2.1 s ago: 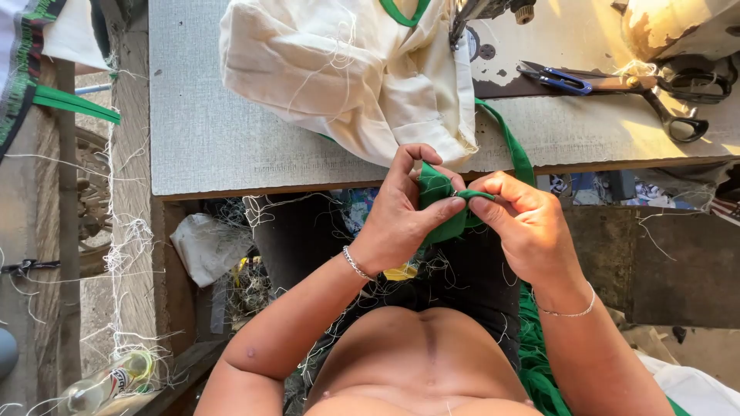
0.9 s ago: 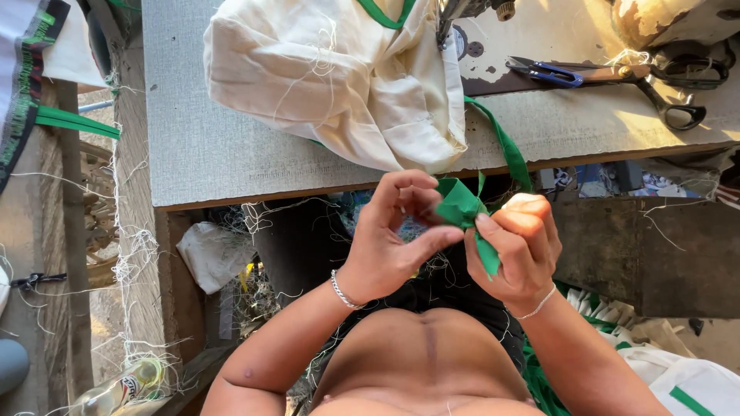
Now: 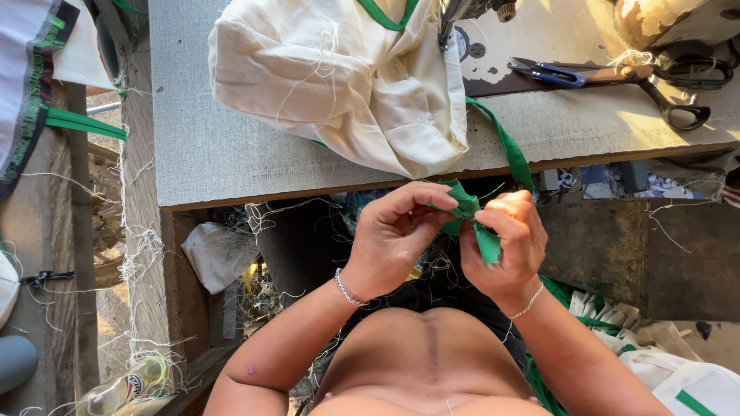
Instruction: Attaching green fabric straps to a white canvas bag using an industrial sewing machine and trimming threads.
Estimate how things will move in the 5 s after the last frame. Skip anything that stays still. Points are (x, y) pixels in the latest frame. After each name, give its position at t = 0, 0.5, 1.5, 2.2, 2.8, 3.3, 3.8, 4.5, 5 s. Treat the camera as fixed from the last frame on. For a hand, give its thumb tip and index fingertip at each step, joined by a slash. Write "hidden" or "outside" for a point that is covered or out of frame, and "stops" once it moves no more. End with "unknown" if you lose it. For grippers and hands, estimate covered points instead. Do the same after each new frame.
green fabric zipper panel: (466, 211) (455, 221) (454, 232) (450, 218) (450, 225) (441, 229) (452, 232) (441, 224) (442, 228)
blue thread snips: (550, 74) (550, 74) (550, 74) (550, 74) (550, 74) (550, 74) (550, 74) (502, 171) (447, 201)
left hand: (444, 215)/(452, 203) (448, 212)/(451, 190) (461, 223)/(449, 209) (443, 190)/(443, 202) (441, 199)/(441, 205) (427, 232)/(403, 168) (430, 222)/(434, 221) (413, 186)/(412, 197) (416, 190)/(422, 193)
right hand: (476, 202)/(475, 210) (449, 219)/(460, 218) (453, 209)/(463, 198) (446, 225)/(454, 192) (439, 211)/(443, 215) (440, 219)/(442, 222) (435, 230)/(436, 218) (494, 189)/(484, 161) (451, 215)/(451, 198)

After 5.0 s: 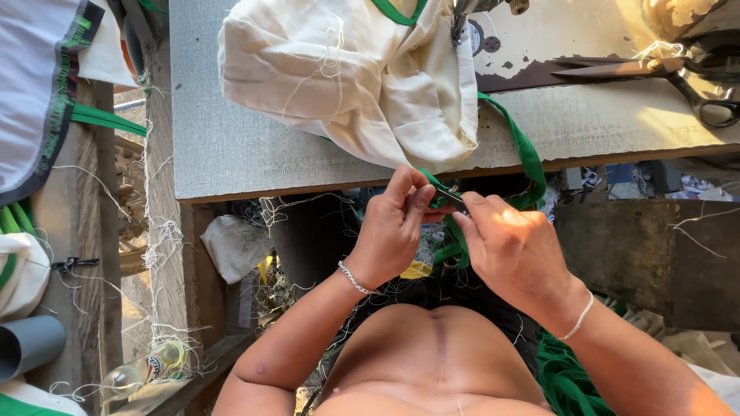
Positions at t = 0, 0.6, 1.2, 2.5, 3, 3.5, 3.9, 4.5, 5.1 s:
green fabric zipper panel: (449, 226) (463, 200) (450, 199) (449, 197) (448, 193) (443, 192) (441, 190) (451, 193) (451, 197)
blue thread snips: (456, 200) (574, 81) (584, 83) stops
left hand: (424, 188)/(430, 191) (445, 222)/(431, 188) (445, 165)/(445, 125) (437, 163)/(444, 166) (440, 162)/(445, 167) (425, 152)/(435, 168) (422, 153)/(432, 171) (436, 159)/(444, 174) (446, 166)/(450, 169)
right hand: (459, 214)/(459, 197) (567, 98)/(592, 83) (454, 189)/(462, 179) (456, 176)/(457, 162) (446, 174)/(454, 159) (455, 171)/(458, 150) (458, 174)/(462, 158) (454, 167)/(459, 165) (471, 155)/(461, 159)

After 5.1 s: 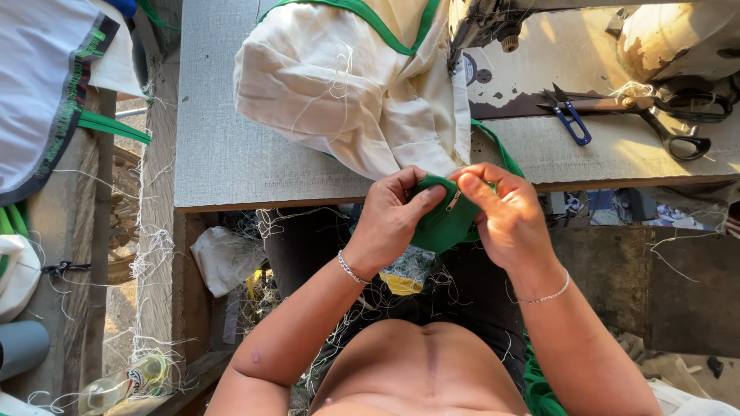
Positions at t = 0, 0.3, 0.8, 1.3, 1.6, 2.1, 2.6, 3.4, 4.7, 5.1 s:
green fabric zipper panel: (445, 215) (445, 212) (445, 214) (444, 217) (446, 218) (441, 216) (443, 205) (423, 211) (440, 203) (433, 209)
left hand: (441, 185)/(445, 189) (439, 180)/(444, 186) (441, 183)/(446, 190) (437, 185)/(440, 199) (442, 189)/(444, 194) (435, 182)/(441, 184) (430, 180)/(435, 173) (382, 140)/(384, 143) (425, 174)/(428, 174) (431, 183)/(434, 180)
right hand: (464, 176)/(455, 180) (532, 156)/(470, 157) (461, 206)/(462, 177) (447, 202)/(451, 189) (453, 195)/(456, 198) (456, 202)/(458, 183) (430, 216)/(444, 173) (431, 268)/(427, 246) (474, 209)/(500, 155) (452, 187)/(459, 185)

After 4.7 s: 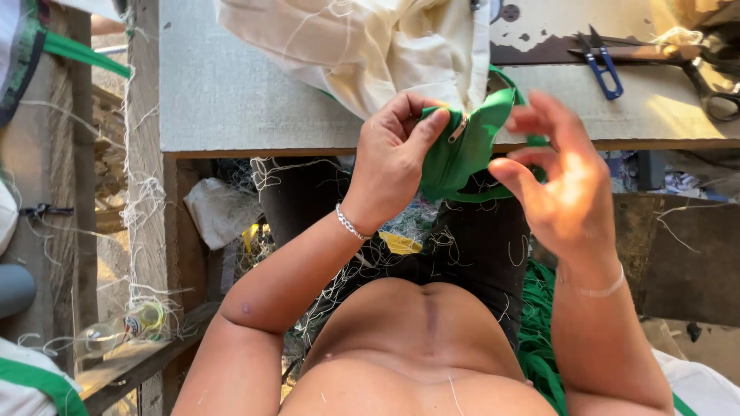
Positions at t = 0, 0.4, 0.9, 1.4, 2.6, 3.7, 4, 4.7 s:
green fabric zipper panel: (458, 150) (449, 157) (454, 161) (458, 160) (454, 166) (426, 134) (428, 134) (466, 180)
left hand: (444, 115)/(447, 117) (451, 126)/(454, 124) (458, 125)/(460, 122) (452, 124)/(458, 122) (449, 132)/(446, 128) (474, 181)/(483, 174) (470, 187)/(486, 175) (457, 140)/(463, 134)
right hand: (495, 159)/(532, 96) (472, 133)/(481, 131) (472, 132)/(478, 129) (480, 124)/(476, 121) (472, 137)/(489, 113) (520, 140)/(508, 143) (518, 137)/(508, 140) (525, 133)/(513, 144)

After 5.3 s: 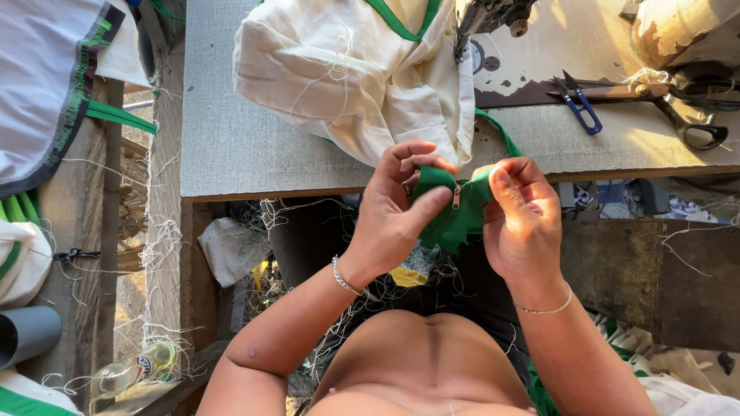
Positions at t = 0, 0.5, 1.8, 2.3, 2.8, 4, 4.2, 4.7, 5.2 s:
green fabric zipper panel: (454, 211) (453, 212) (394, 189) (392, 188) (332, 158) (251, 192) (342, 237) (439, 225) (463, 199)
white canvas bag with green straps: (358, 70) (358, 70) (358, 60) (354, 52) (291, 18) (218, 95) stops
blue thread snips: (578, 104) (578, 104) (578, 104) (578, 104) (578, 104) (354, 76) (407, 72) (504, 172) (525, 157)
left hand: (448, 193)/(432, 148) (451, 198)/(448, 175) (432, 109)/(464, 95) (435, 103)/(465, 92) (366, 55)/(401, 42) (246, 185)/(242, 145) (347, 215)/(342, 190) (453, 160)/(444, 141) (471, 162)/(469, 154)

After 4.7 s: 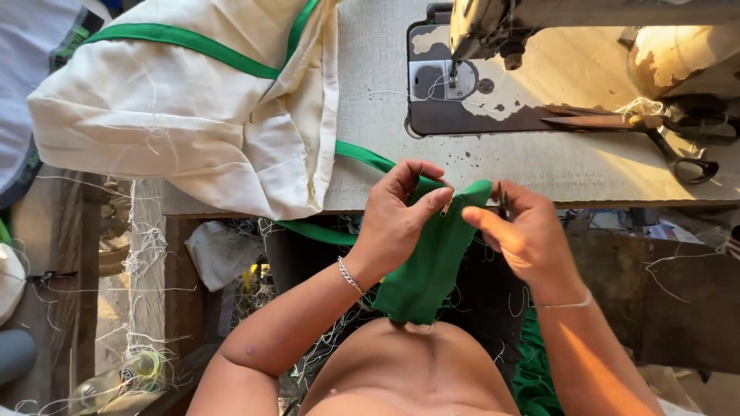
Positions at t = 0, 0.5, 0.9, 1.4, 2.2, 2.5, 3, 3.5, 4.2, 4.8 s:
green fabric zipper panel: (432, 257) (458, 231) (464, 205) (487, 234) (476, 231) (476, 233) (476, 230) (476, 228) (479, 224) (469, 229)
blue thread snips: (502, 202) (525, 192) (529, 203) (536, 203) (497, 223) (497, 225) (493, 221) (496, 221) (496, 219) (485, 221)
left hand: (449, 191)/(442, 171) (468, 195)/(467, 184) (470, 206)/(470, 193) (482, 228)/(469, 177) (462, 212)/(466, 215) (461, 215)/(466, 217) (462, 215)/(464, 222) (465, 219)/(467, 230) (464, 219)/(469, 230) (456, 223)/(450, 236)
right hand: (472, 213)/(475, 202) (493, 202)/(507, 182) (484, 202)/(500, 192) (489, 204)/(485, 200) (494, 236)/(506, 219) (494, 234)/(504, 220) (490, 233)/(498, 217) (487, 233)/(494, 218) (489, 232)/(495, 218) (479, 234)/(483, 223)

